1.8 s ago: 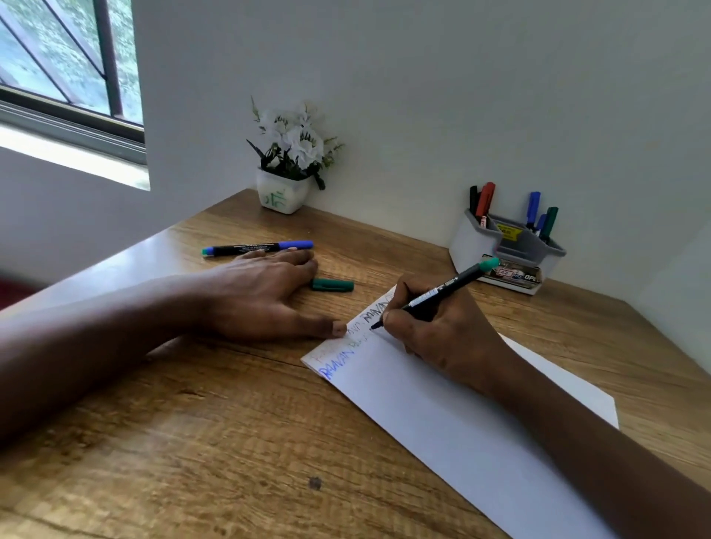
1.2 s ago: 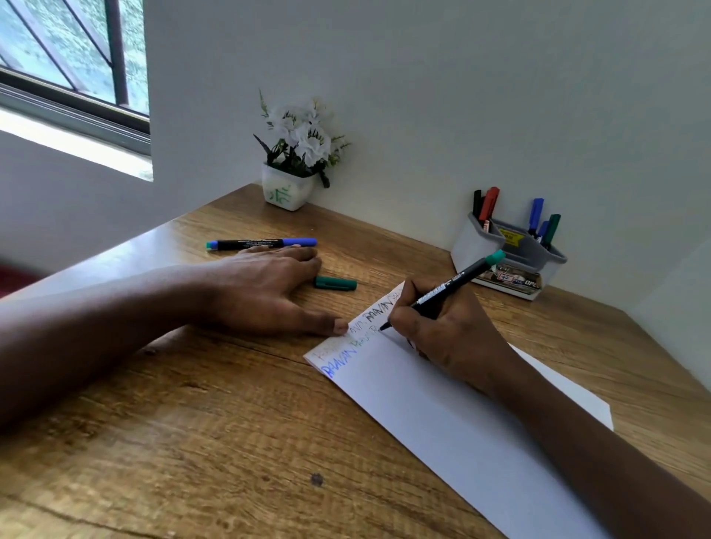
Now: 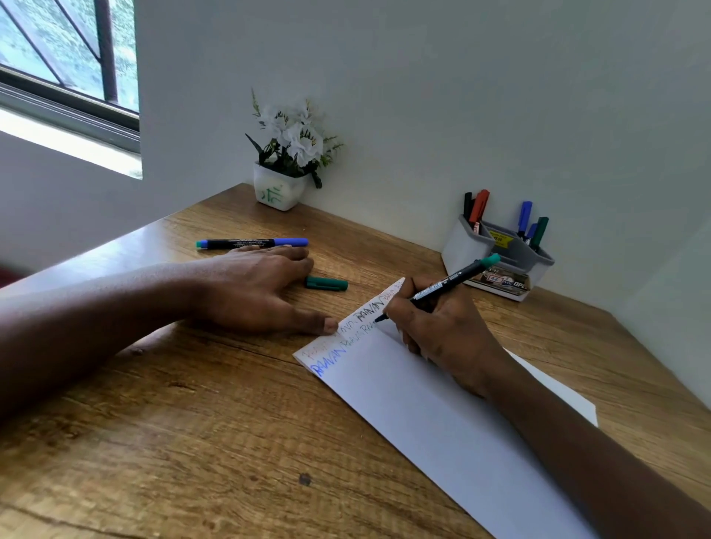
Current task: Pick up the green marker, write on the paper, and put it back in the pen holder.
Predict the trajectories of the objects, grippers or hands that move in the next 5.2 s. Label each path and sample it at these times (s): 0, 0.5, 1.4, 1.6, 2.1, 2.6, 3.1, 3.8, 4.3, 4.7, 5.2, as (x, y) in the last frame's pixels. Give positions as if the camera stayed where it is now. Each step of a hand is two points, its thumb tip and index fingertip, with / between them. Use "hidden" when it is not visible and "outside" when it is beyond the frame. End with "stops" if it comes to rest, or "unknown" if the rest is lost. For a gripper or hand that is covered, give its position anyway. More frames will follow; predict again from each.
green marker with black barrel: (440, 287) (439, 287) (439, 287) (442, 286) (454, 290) (443, 291) (436, 289) (439, 292) (477, 269) (527, 246) (561, 198)
green marker cap: (327, 283) (327, 283) (327, 283) (327, 283) (331, 283) (342, 275) (369, 287) (377, 288) (477, 235) (554, 211) (581, 171)
left hand: (335, 320)/(320, 264) (337, 320)/(320, 260) (335, 320)/(318, 260) (337, 319)/(320, 260) (335, 287)/(338, 267) (332, 281)/(346, 270) (350, 293)/(366, 283) (356, 295)/(362, 283) (351, 310)/(344, 261) stops
right hand: (388, 303)/(398, 316) (388, 300)/(399, 315) (387, 298)/(397, 312) (385, 296)/(397, 312) (414, 274)/(390, 273) (403, 283)/(400, 280) (409, 282)/(389, 277) (411, 279)/(405, 284) (479, 251)/(471, 236) (523, 246)/(585, 193) (563, 200)/(593, 160)

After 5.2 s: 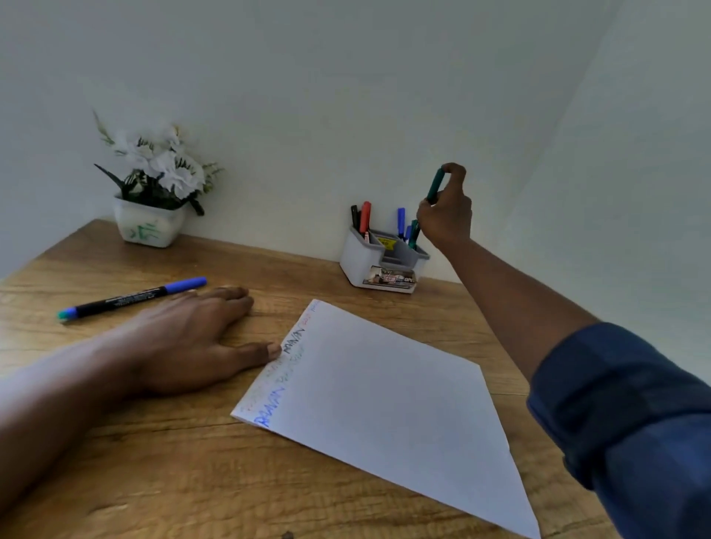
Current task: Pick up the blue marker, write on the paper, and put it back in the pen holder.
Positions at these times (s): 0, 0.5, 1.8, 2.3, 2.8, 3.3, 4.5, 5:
green marker with black barrel: (427, 206) (411, 236) stops
green marker cap: (437, 183) (412, 226) stops
blue marker with black barrel: (134, 298) (134, 298) (155, 249) (346, 236) (386, 289) (393, 296) (424, 311) (390, 317)
blue marker cap: (185, 284) (185, 284) hidden (292, 255) (285, 306) (282, 318) (243, 318) (243, 318)
left hand: (279, 347)/(261, 293) (281, 343)/(263, 289) (276, 347)/(262, 288) (292, 325)/(283, 241) (290, 312)/(314, 287) (275, 321)/(311, 297) (265, 329)/(225, 283) (263, 346)/(220, 286)
right hand: (428, 207)/(443, 174) (408, 242)/(417, 219) (202, 264)/(181, 256) (311, 253)/(314, 249) (310, 284)/(297, 306) (314, 292)/(304, 307) (329, 325)/(321, 308) (322, 301)/(301, 312)

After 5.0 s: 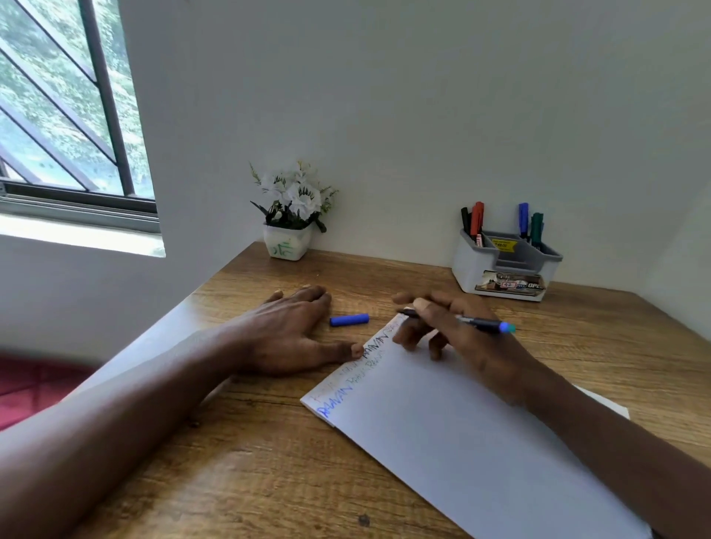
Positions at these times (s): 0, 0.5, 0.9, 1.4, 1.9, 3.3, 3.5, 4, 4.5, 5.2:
blue marker with black barrel: (455, 320) (448, 313) (445, 312) (447, 310) (452, 311) (456, 309) (457, 308) (465, 308) (459, 308) (441, 311)
left hand: (362, 345)/(332, 291) (361, 346)/(336, 295) (361, 345)/(336, 298) (360, 345)/(338, 297) (360, 344)/(338, 299) (359, 343)/(338, 299) (359, 343)/(338, 301) (358, 343)/(340, 297) (360, 323)/(359, 300) (352, 312)/(362, 307)
right hand: (417, 305)/(397, 316) (397, 337)/(400, 339) (395, 344)/(406, 348) (395, 339)/(410, 346) (399, 339)/(411, 344) (404, 335)/(409, 338) (405, 335)/(412, 340) (412, 314)/(410, 314) (425, 301)/(417, 297) (428, 307)/(408, 306)

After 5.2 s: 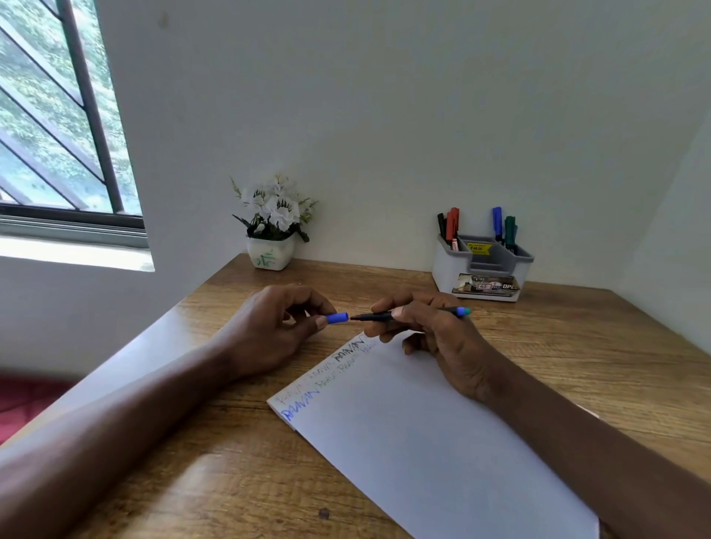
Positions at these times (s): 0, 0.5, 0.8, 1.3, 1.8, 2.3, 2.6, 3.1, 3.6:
blue marker with black barrel: (410, 315) (394, 316) (390, 314) (439, 273) (551, 199) (520, 244) stops
blue marker cap: (332, 319) (350, 325) (345, 324) (413, 247) (565, 171) (524, 223) (522, 230) stops
white sheet of paper: (431, 429) (431, 429) (431, 429) (431, 429) (431, 429) (431, 429) (431, 429) (433, 423) (413, 381)
left hand: (326, 318)/(335, 313) (339, 329)/(348, 324) (337, 329)/(342, 325) (341, 324)/(338, 293) (338, 332)/(338, 306) (339, 330)/(339, 304) (335, 317)/(333, 292) (398, 443)/(370, 381) (345, 335)/(345, 310)
right hand: (397, 311)/(377, 310) (378, 315)/(376, 320) (371, 313)/(369, 317) (455, 246)/(423, 261) (545, 207)/(582, 150) (507, 237)/(526, 205) (484, 249)/(495, 206) (437, 431)/(412, 368) (429, 375)/(438, 328)

